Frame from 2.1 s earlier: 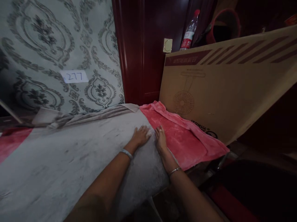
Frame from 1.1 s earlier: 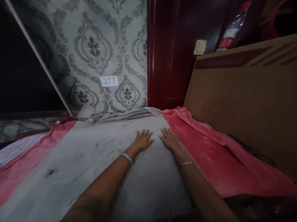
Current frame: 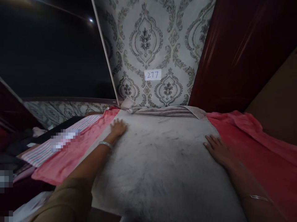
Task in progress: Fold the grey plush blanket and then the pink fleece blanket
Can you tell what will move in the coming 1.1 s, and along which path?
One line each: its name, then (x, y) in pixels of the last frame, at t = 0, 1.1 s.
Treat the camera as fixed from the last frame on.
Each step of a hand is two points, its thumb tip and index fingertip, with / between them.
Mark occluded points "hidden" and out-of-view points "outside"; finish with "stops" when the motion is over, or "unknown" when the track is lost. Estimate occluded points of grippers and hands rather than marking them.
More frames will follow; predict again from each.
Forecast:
left hand: (130, 128)/(127, 123) (99, 149)/(103, 143)

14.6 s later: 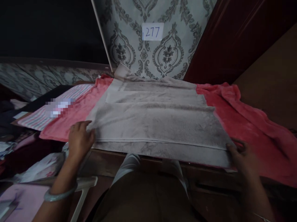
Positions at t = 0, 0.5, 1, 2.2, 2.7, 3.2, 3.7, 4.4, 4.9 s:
grey plush blanket: (155, 121) (156, 121) (155, 122) (145, 116) (140, 113) (140, 109) (142, 107) (150, 106) (149, 106)
left hand: (96, 130)/(95, 124) (132, 141)/(135, 136) (130, 138)/(133, 138) (118, 134)/(121, 131) (135, 128)/(136, 126) (143, 124)/(143, 125) (188, 107)/(191, 103) (194, 101)/(191, 101) (190, 104)/(190, 102)
right hand: (226, 144)/(230, 140) (161, 140)/(157, 139) (154, 140)/(151, 138) (177, 139)/(175, 139) (196, 128)/(194, 122) (203, 120)/(204, 112) (216, 120)/(214, 114) (222, 124)/(220, 125) (226, 121)/(222, 117)

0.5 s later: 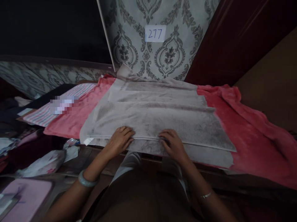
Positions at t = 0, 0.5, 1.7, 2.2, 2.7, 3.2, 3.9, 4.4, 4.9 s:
grey plush blanket: (157, 120) (155, 121) (146, 115) (141, 111) (142, 109) (143, 107) (151, 105) (150, 106) (144, 111)
left hand: (133, 138)/(135, 134) (131, 136)/(134, 136) (120, 132)/(122, 129) (136, 126)/(137, 125) (144, 123)/(144, 124) (189, 107)/(191, 103) (194, 102)/(191, 101) (190, 105)/(190, 103) (179, 107)/(182, 101)
right hand: (162, 139)/(158, 137) (155, 138)/(151, 136) (177, 138)/(175, 138) (196, 127)/(194, 122) (203, 120)/(204, 112) (216, 121)/(214, 115) (222, 125)/(220, 125) (226, 121)/(222, 118) (194, 128)/(195, 118)

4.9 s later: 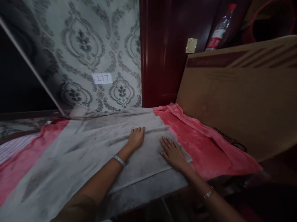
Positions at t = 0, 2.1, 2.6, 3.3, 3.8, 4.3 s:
grey plush blanket: (107, 153) (115, 154) (113, 154) (115, 155) (116, 153) (115, 151)
right hand: (161, 153)/(160, 141) (154, 115)/(154, 113) (154, 118)/(154, 115) (154, 119)/(154, 115) (154, 117)/(153, 116) (150, 118)/(151, 113)

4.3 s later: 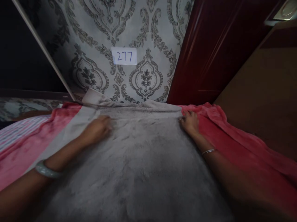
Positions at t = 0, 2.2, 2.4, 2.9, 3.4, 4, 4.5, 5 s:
grey plush blanket: (130, 155) (131, 180) (130, 186) (138, 178) (140, 187) (142, 187) (141, 190) (141, 193)
left hand: (112, 129)/(113, 123) outside/(16, 198) outside/(63, 192) outside/(85, 213) outside outside outside outside
right hand: (178, 119)/(180, 112) (248, 197)/(238, 180) (207, 198)/(199, 174) outside/(155, 199) outside/(147, 212) outside outside outside

